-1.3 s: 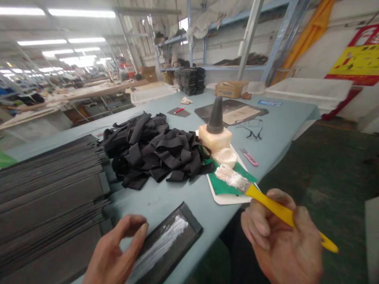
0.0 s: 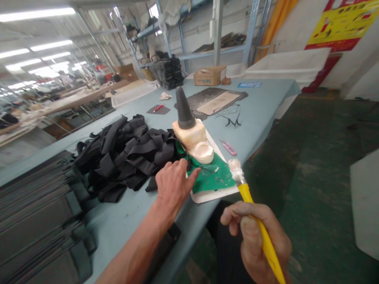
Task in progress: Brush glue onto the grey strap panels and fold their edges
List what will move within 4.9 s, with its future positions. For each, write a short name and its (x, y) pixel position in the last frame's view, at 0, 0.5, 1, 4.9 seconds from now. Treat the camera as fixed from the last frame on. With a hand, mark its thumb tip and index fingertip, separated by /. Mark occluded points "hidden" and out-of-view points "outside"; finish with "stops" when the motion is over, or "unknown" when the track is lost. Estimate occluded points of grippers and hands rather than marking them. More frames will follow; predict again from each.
yellow glue brush: (253, 213) (216, 230) (153, 258) (170, 219)
black fabric strip: hidden (114, 130) outside (123, 277)
left hand: (193, 167)/(186, 171) (101, 121)/(100, 124) outside unknown

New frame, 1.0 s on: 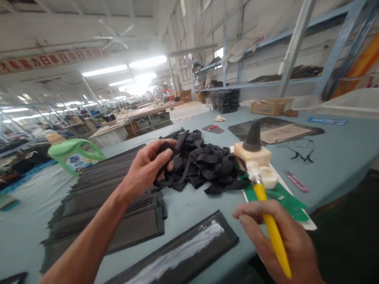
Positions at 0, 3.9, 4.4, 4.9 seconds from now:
yellow glue brush: (268, 215) (232, 217) (230, 216) (230, 212)
black fabric strip: (168, 158) (192, 240) (182, 247) (180, 262)
right hand: (242, 212)/(243, 213) (223, 221)/(223, 225) (220, 219)/(223, 226) (215, 222)/(229, 228)

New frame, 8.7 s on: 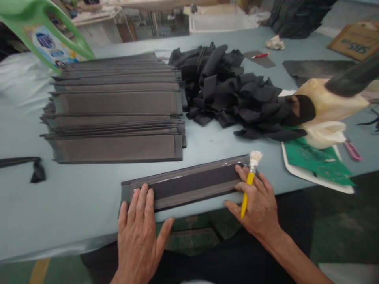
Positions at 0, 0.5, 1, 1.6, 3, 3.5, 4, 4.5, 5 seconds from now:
yellow glue brush: (249, 182) (249, 183) (251, 186) (250, 185) (306, 204) (289, 196) (298, 190) (275, 155) (284, 156)
grey strap panel: (117, 148) (117, 148) (114, 150) (108, 157) (262, 225) (225, 223) (200, 216) (196, 181) (193, 183)
left hand: (167, 215)/(152, 188) (166, 216)/(153, 193) (127, 159)/(119, 143) (121, 157)/(107, 147) unknown
right hand: (223, 197)/(234, 189) (226, 195)/(233, 188) (227, 194)/(234, 190) (226, 194)/(234, 188) (277, 208)/(287, 206) (262, 204)/(269, 202) (262, 188)/(280, 192) (253, 157)/(256, 161) (257, 158)/(263, 157)

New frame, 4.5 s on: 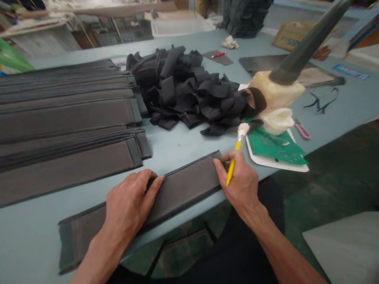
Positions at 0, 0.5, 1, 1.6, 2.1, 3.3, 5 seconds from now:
yellow glue brush: (236, 152) (244, 152) (188, 203) (117, 220) (107, 223) (215, 166) (311, 189)
grey strap panel: (155, 201) (159, 198) (171, 196) (171, 200) (172, 199) (156, 203) (168, 184)
left hand: (159, 178)/(153, 182) (162, 221)/(155, 184) (130, 252)/(128, 238) (112, 263)/(118, 248) (113, 264)/(119, 248) (124, 251)/(123, 237) unknown
right hand: (217, 158)/(222, 161) (221, 159)/(228, 156) (178, 197)/(181, 198) (97, 213)/(119, 216) (88, 216)/(107, 225) (202, 159)/(213, 172) (326, 176)/(295, 181)

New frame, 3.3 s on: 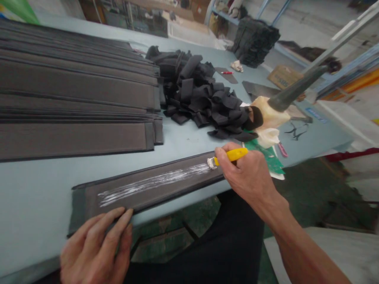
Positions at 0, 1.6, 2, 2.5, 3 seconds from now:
yellow glue brush: (228, 157) (295, 183) (313, 190) (325, 199) (335, 179)
grey strap panel: (157, 188) (171, 173) stops
black fabric strip: hidden hidden hidden (272, 103) outside
right hand: (220, 149)/(224, 162) (306, 174)/(283, 178) (307, 193)/(301, 183) (321, 206)/(310, 196) (320, 179)/(305, 172)

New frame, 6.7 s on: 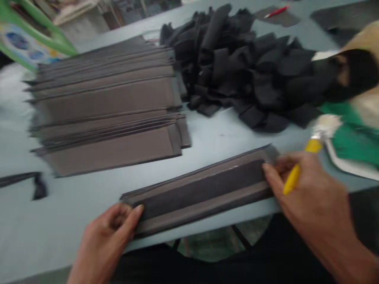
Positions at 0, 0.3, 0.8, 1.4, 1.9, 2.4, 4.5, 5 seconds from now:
yellow glue brush: (309, 151) (280, 152) (275, 151) (271, 144) (272, 146) (211, 211) (273, 187) (331, 197)
black fabric strip: (201, 189) (201, 192) (191, 192) (187, 186) (190, 187) (188, 193) (189, 189) hidden
grey strap panel: (113, 152) (113, 152) (113, 152) (113, 152) (113, 152) (113, 152) (90, 158) hidden
left hand: (138, 209)/(124, 233) (137, 210)/(127, 232) (134, 212)/(126, 226) (106, 213)/(103, 210) (205, 225)/(188, 192) (188, 228)/(172, 198) (29, 179)/(49, 169) unknown
right hand: (263, 162)/(270, 163) (258, 172)/(255, 161) (252, 165)/(253, 162) (256, 160)/(249, 153) (256, 160)/(249, 155) (194, 230)/(198, 219) (236, 196)/(248, 188) (276, 196)/(295, 187)

